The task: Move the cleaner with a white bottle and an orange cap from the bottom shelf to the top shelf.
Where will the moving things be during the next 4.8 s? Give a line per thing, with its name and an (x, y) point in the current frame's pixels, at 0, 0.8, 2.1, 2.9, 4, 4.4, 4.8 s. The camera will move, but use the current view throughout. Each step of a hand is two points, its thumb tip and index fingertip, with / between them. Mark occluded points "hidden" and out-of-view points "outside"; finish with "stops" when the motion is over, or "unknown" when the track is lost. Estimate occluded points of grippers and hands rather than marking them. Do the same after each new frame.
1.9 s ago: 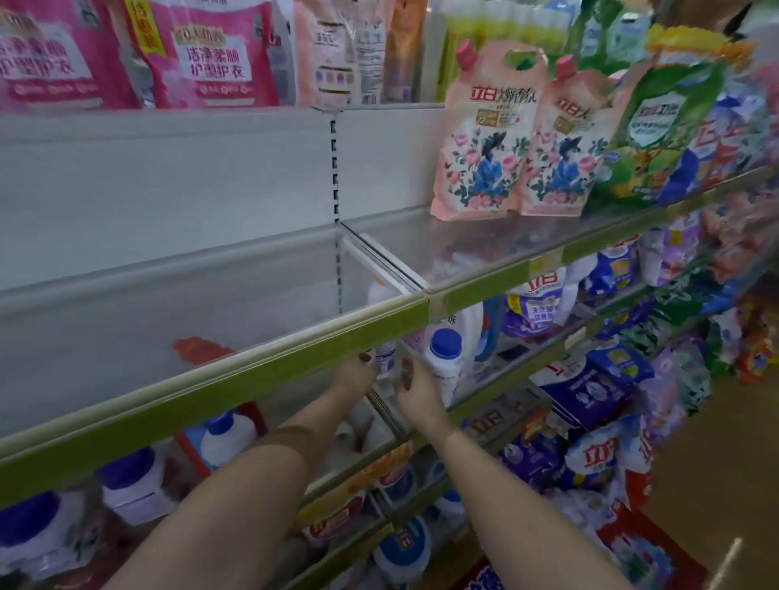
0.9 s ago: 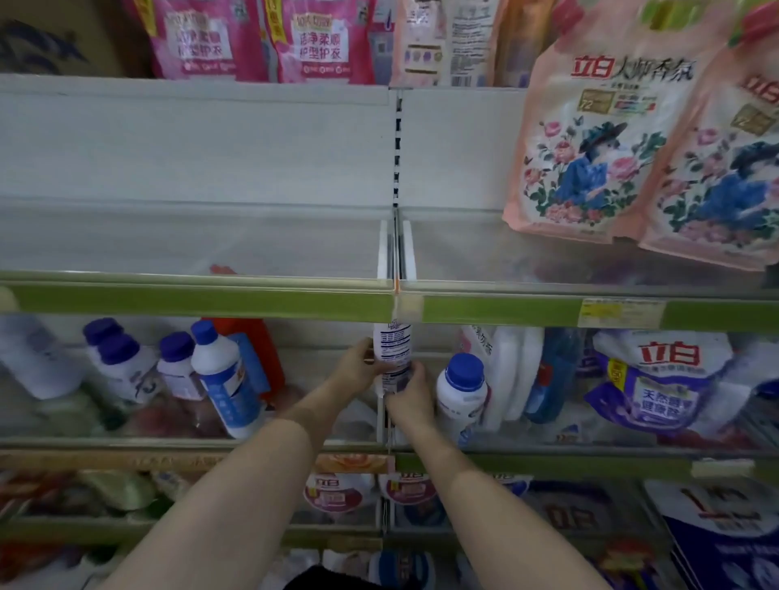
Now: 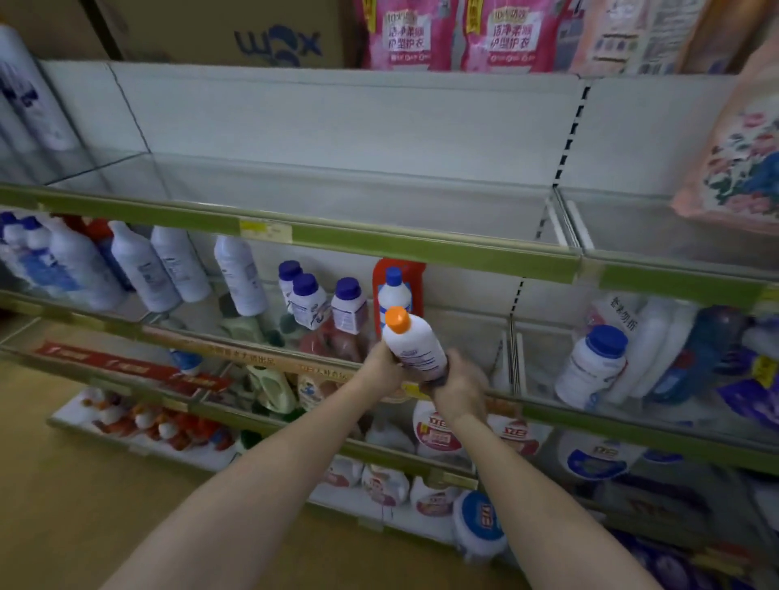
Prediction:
white cleaner bottle with orange cap: (415, 347) (276, 430) (68, 407) outside outside (6, 98) (30, 95)
left hand: (419, 375)/(415, 352) (261, 408)/(263, 415) (74, 384)/(68, 403) outside outside outside outside
right hand: (421, 386)/(433, 364) (258, 497)/(270, 467) (72, 438)/(84, 406) outside outside outside/(15, 129) (11, 132)/(51, 128)

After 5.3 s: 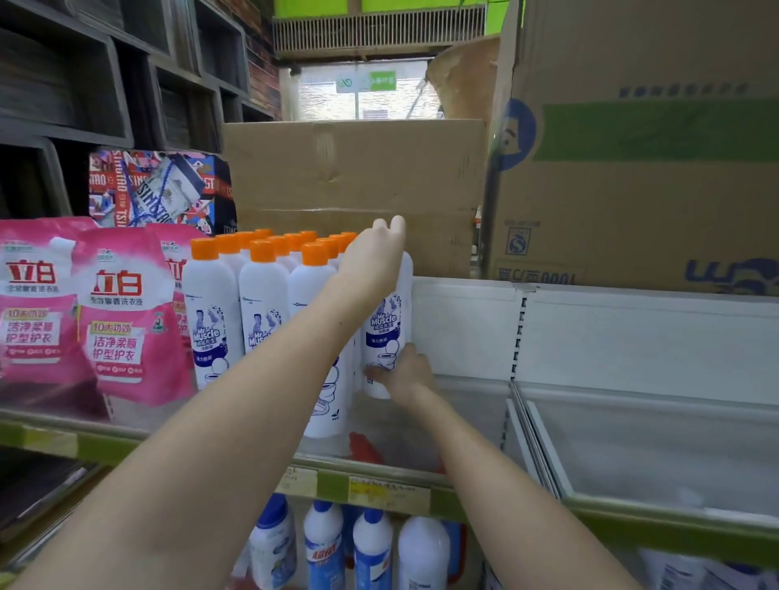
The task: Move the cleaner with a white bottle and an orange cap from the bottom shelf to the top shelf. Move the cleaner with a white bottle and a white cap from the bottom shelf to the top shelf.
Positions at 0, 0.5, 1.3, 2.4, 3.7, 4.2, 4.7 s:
white cleaner bottle with white cap: (512, 568) (512, 568) (512, 568) (512, 568) outside outside outside
left hand: (378, 275)/(388, 237) (415, 278)/(425, 265) outside outside (608, 584)/outside outside outside
right hand: (364, 369)/(395, 360) (452, 379)/(464, 370) outside outside outside outside outside

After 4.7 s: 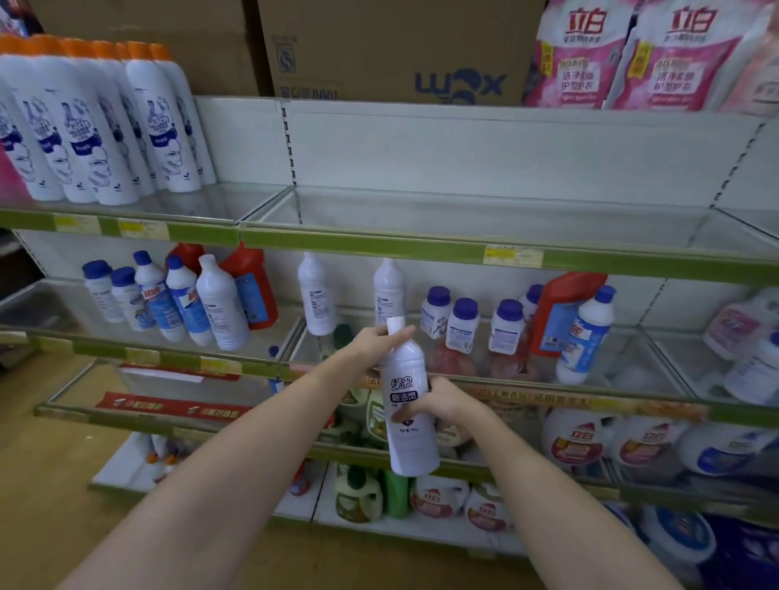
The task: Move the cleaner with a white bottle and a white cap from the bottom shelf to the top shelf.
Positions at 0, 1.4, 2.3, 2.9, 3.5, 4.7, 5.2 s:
white cleaner bottle with white cap: (408, 399) (395, 396) (216, 135) (212, 136) (227, 128) stops
left hand: (416, 329)/(405, 337) (398, 312)/(392, 327) (210, 28)/(186, 72) (198, 60)/(203, 91) (219, 66)/(213, 89) (214, 142)/(224, 150) (239, 258)/(238, 267)
right hand: (398, 421)/(399, 402) (396, 371)/(391, 389) (202, 127)/(235, 160) (209, 133)/(228, 149) (223, 144)/(244, 147) (253, 174)/(269, 175) (291, 266)/(298, 261)

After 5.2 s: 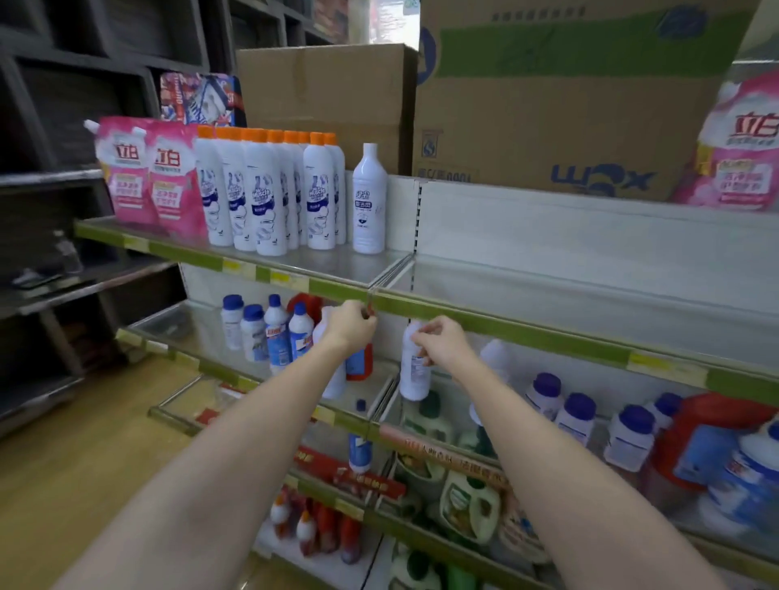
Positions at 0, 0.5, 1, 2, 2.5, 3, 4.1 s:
white cleaner bottle with white cap: (415, 361) (415, 361) (413, 361) (414, 373) (451, 403) (482, 472) (517, 495)
left hand: (368, 321)/(367, 330) (390, 380)/(387, 385) (406, 363)/(397, 351) (430, 376)/(416, 356) (471, 392)/(457, 393) (503, 442)/(485, 458) (542, 451)/(503, 442)
right hand: (414, 336)/(423, 333) (423, 394)/(430, 388) (417, 371)/(426, 369) (408, 406)/(424, 386) (442, 431)/(461, 417) (468, 490)/(497, 466) (515, 510)/(498, 505)

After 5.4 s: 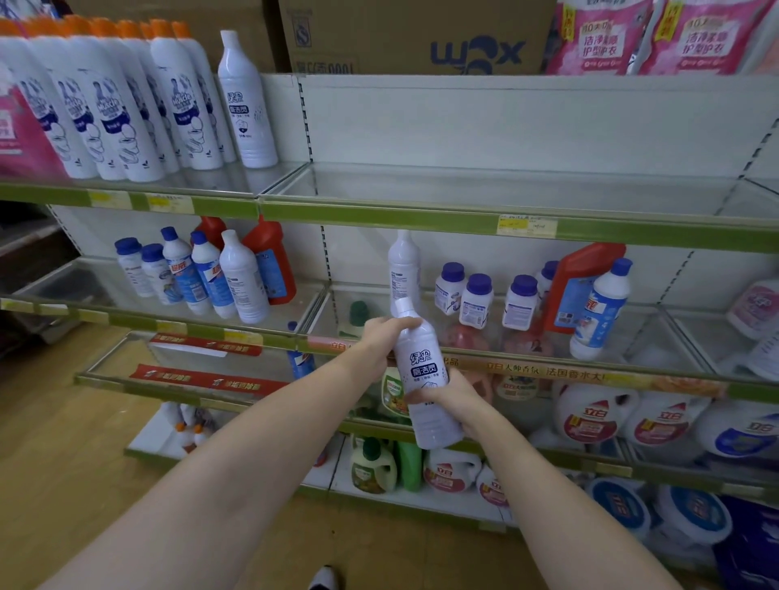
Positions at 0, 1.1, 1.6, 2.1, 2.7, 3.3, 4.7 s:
white cleaner bottle with white cap: (425, 375) (242, 103) (193, 114) (217, 110) (222, 107) stops
left hand: (424, 322)/(408, 324) (239, 21)/(243, 29) (177, 45)/(186, 53) (195, 44)/(205, 53) (200, 43)/(212, 55) (214, 128)/(205, 130) (330, 281)/(327, 284)
right hand: (402, 403)/(416, 384) (216, 154)/(256, 125) (171, 148)/(215, 130) (206, 144)/(247, 139) (207, 142)/(251, 139) (243, 164)/(247, 158) (350, 326)/(353, 323)

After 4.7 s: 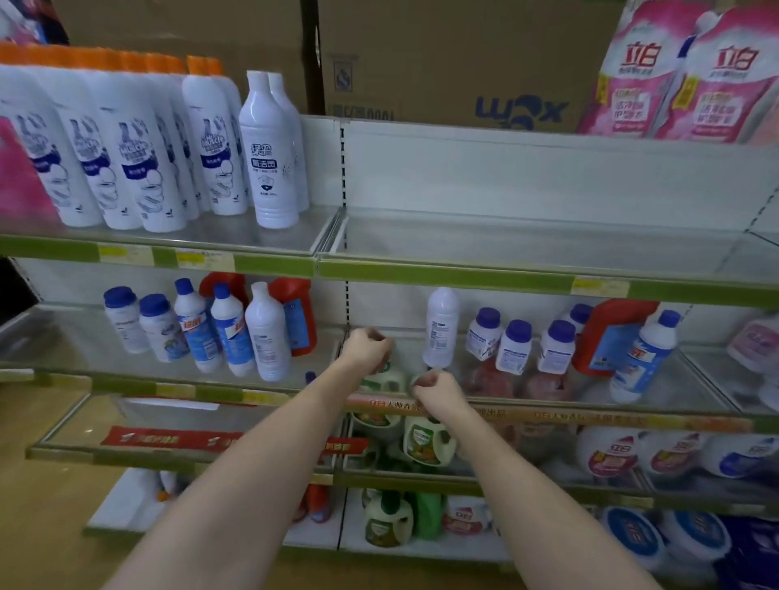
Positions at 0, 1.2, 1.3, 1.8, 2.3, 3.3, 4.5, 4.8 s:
white cleaner bottle with white cap: (441, 327) (444, 332) (446, 332) (421, 335) (343, 366) (287, 410) (287, 396) (295, 381)
left hand: (389, 341)/(387, 345) (459, 331)/(434, 313) (460, 328)/(433, 312) (441, 343)/(409, 324) (357, 350)/(331, 348) (300, 353)/(282, 360) (299, 320)/(292, 340) (297, 303)/(282, 323)
right hand: (414, 391)/(415, 385) (443, 354)/(450, 344) (444, 355)/(449, 345) (417, 367)/(425, 347) (340, 398)/(359, 373) (272, 451)/(285, 434) (285, 443)/(287, 414) (286, 428)/(296, 391)

